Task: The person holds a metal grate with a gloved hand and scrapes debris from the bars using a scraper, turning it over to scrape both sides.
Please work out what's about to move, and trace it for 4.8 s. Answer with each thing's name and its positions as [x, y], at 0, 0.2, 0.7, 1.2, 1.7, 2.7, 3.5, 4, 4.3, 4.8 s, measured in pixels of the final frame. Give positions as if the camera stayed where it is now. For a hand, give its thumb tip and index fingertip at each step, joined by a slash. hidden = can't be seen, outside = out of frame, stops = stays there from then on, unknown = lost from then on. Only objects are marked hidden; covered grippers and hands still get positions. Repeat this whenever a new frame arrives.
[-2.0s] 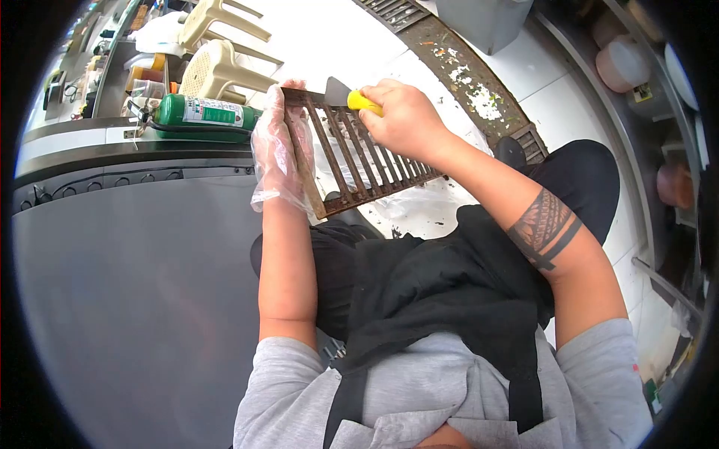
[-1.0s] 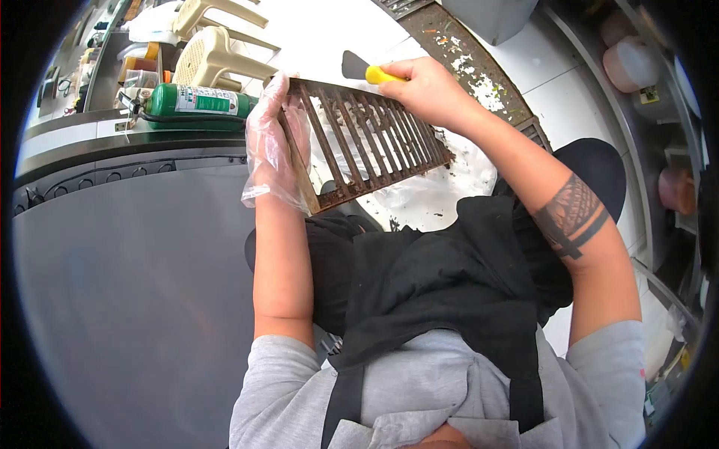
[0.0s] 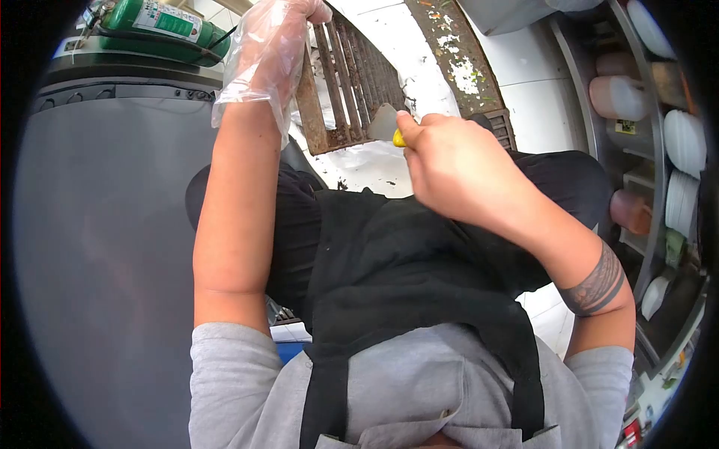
rusty metal grate: [348, 81] [346, 78] [342, 86] [350, 92] [355, 95] [354, 111] [318, 101] [302, 113] stops
yellow-handled scraper: [395, 135] [383, 130] [375, 114] [365, 91] [365, 70] [387, 76] [325, 47] [307, 59] [304, 49] [290, 53]
left hand: [323, 5]/[324, 19] [310, 21]/[307, 30] [310, 19]/[307, 26] [303, 34]/[300, 47] [322, 31]/[314, 23] [306, 50]/[305, 10] [270, 5]/[265, 0] [234, 16]/[247, 21] [202, 26]/[238, 28] [216, 14]/[250, 16]
right hand: [425, 153]/[416, 126] [416, 156]/[405, 120] [405, 137]/[404, 126] [394, 129]/[395, 125] [391, 105]/[390, 102] [407, 93]/[395, 77] [334, 61]/[331, 52] [315, 79]/[311, 55] [317, 66]/[308, 42] [305, 62]/[297, 51]

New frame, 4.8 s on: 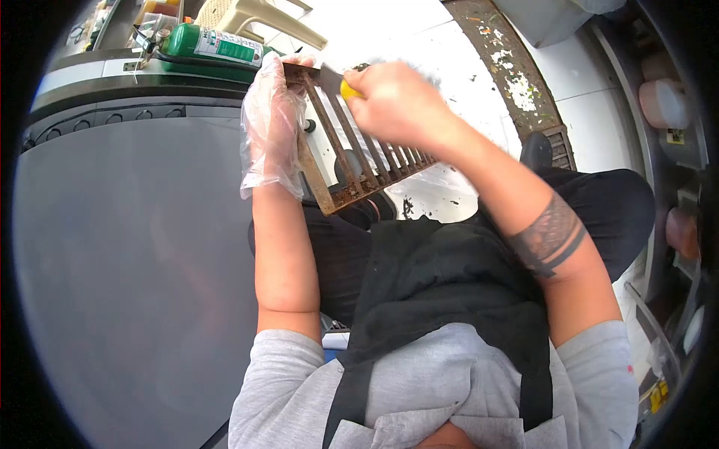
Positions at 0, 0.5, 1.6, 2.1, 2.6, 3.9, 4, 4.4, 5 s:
rusty metal grate: [359, 144] [364, 144] [369, 120] [367, 127] [367, 125] [373, 118] [373, 116] [376, 116] [387, 127]
yellow-handled scraper: [345, 88] [357, 115] [386, 161] [391, 168] [390, 173] [389, 169] [378, 171] [379, 182] [451, 57]
left hand: [272, 56]/[304, 55] [286, 50]/[311, 55] [317, 83]/[326, 46] [317, 91]/[324, 51] [314, 91]/[320, 52] [328, 79]/[332, 40] [329, 76]/[332, 38] [329, 68]/[328, 45] [335, 59]/[332, 37]
right hand: [359, 97]/[352, 85] [380, 112]/[375, 108] [416, 163]/[402, 154] [404, 174]/[392, 164] [402, 179]/[389, 177] [405, 179]/[392, 165] [398, 182]/[383, 165] [390, 187]/[381, 194] [465, 92]/[462, 48]

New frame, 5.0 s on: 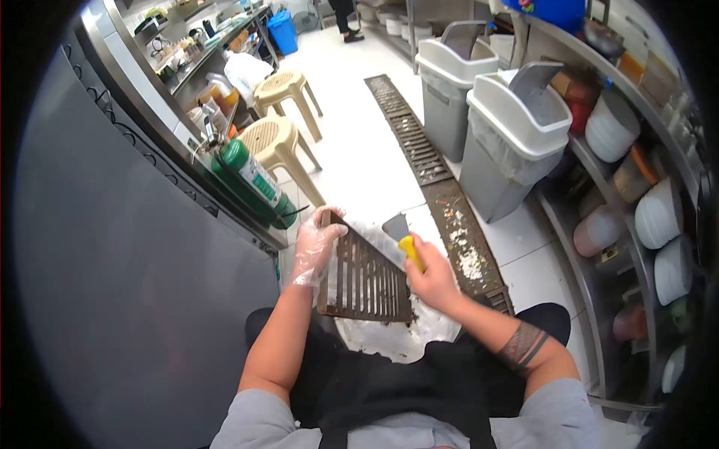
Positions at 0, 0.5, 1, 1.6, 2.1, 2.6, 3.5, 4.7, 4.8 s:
rusty metal grate: [362, 278] [364, 281] [360, 279] [359, 275] [359, 276] [370, 282] [387, 278] [385, 282] [382, 281]
yellow-handled scraper: [406, 241] [388, 273] [406, 262] [389, 312] [378, 308] [389, 307] [397, 269] [398, 254] [398, 254]
left hand: [342, 231]/[344, 216] [347, 226]/[345, 215] [345, 224]/[346, 215] [351, 227]/[354, 212] [343, 233]/[343, 235] [361, 232]/[361, 223] [385, 228]/[386, 214] [377, 221]/[379, 210] [369, 222]/[371, 209]
right hand: [410, 262]/[414, 236] [398, 291]/[394, 272] [418, 276]/[416, 266] [398, 319]/[396, 305] [391, 320]/[395, 312] [398, 319]/[402, 317] [407, 283]/[408, 287] [406, 263]/[409, 264] [400, 256]/[400, 244]

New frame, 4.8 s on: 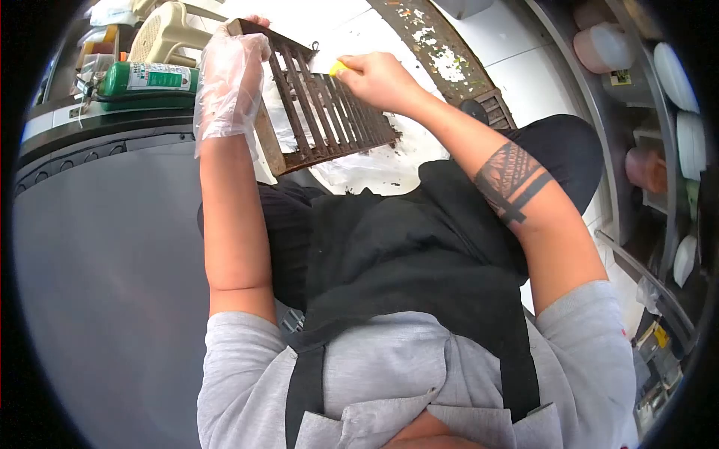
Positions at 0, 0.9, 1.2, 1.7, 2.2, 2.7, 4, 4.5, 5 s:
rusty metal grate: [317, 112] [301, 113] [301, 113] [303, 113] [306, 109] [296, 118] [245, 150] [230, 167] [254, 142]
yellow-handled scraper: [335, 67] [322, 72] [326, 72] [319, 67] [335, 58] [372, 74] [284, 49] [320, 86] [321, 152]
left hand: [262, 41]/[262, 24] [253, 56]/[256, 35] [256, 53]/[259, 33] [252, 56]/[255, 37] [246, 59]/[249, 33] [236, 75]/[241, 56] [189, 127]/[188, 89] [185, 132]/[179, 112] [196, 97]/[194, 79]
right hand: [337, 69]/[335, 54] [326, 87]/[331, 87] [329, 85]/[332, 86] [323, 80]/[322, 83] [338, 65]/[331, 57] [385, 84]/[384, 79] [294, 50]/[299, 54] [325, 94]/[325, 82] [334, 156]/[338, 154]

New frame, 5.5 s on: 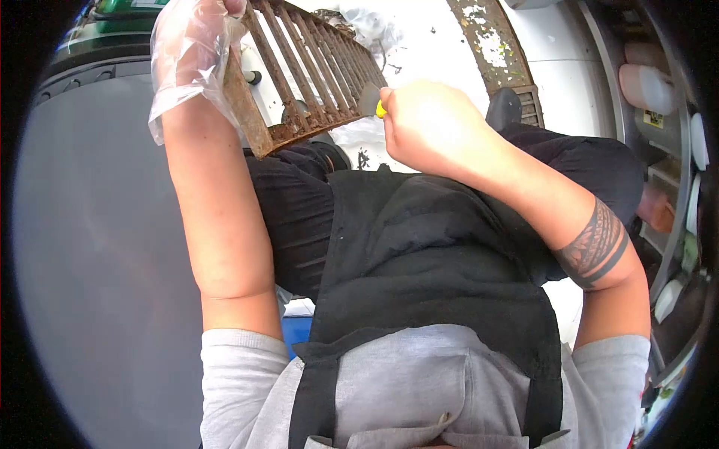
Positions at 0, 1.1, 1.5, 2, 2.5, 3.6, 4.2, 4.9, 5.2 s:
rusty metal grate: [307, 73] [326, 55] [321, 60] [339, 50] [315, 66] [334, 43] [332, 44] [324, 48] [308, 54]
yellow-handled scraper: [379, 107] [393, 97] [380, 95] [378, 79] [361, 79] [353, 34] [342, 18] outside [339, 36]
left hand: [225, 15]/outside outside outside outside [244, 2]/[239, 5] outside outside outside outside
right hand: [396, 115]/[399, 109] [416, 108]/[414, 99] [400, 118]/[402, 111] [395, 90]/[397, 88] [377, 92]/[381, 91] [368, 51]/[376, 52] [362, 30]/[367, 27] [366, 8]/outside [348, 35]/[357, 40]

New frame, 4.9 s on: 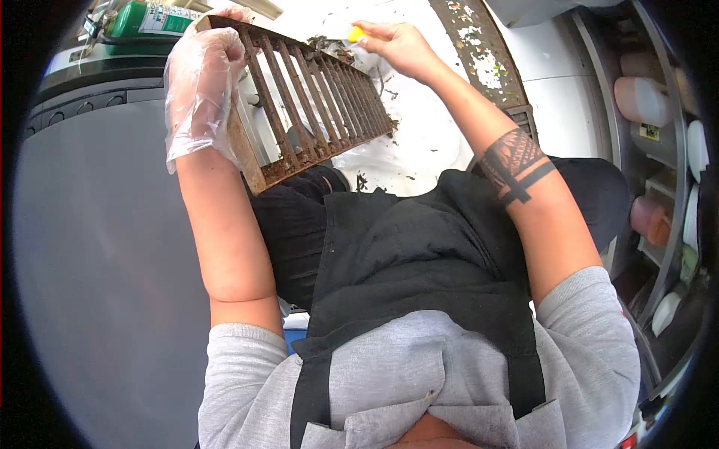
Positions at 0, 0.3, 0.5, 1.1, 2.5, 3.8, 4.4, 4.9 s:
rusty metal grate: [312, 99] [298, 106] [302, 102] [300, 104] [309, 107] [311, 112] [315, 108] [321, 102]
yellow-handled scraper: [353, 34] [331, 76] [329, 57] [330, 14] [377, 131] [360, 120] [355, 100] hidden
left hand: [231, 52]/[238, 51] [228, 54]/[235, 20] [229, 51]/[236, 16] [237, 52]/[240, 30] [248, 35]/[258, 23] [233, 47]/[241, 47] [245, 48]/[255, 45] [254, 32]/[263, 15]
right hand: [356, 45]/[349, 27] [338, 76]/[347, 78] [331, 63]/[337, 66] [332, 10]/[343, 2] [391, 134]/[390, 127] [379, 134]/[381, 129] [375, 121]/[379, 116] [357, 96]/[360, 93]

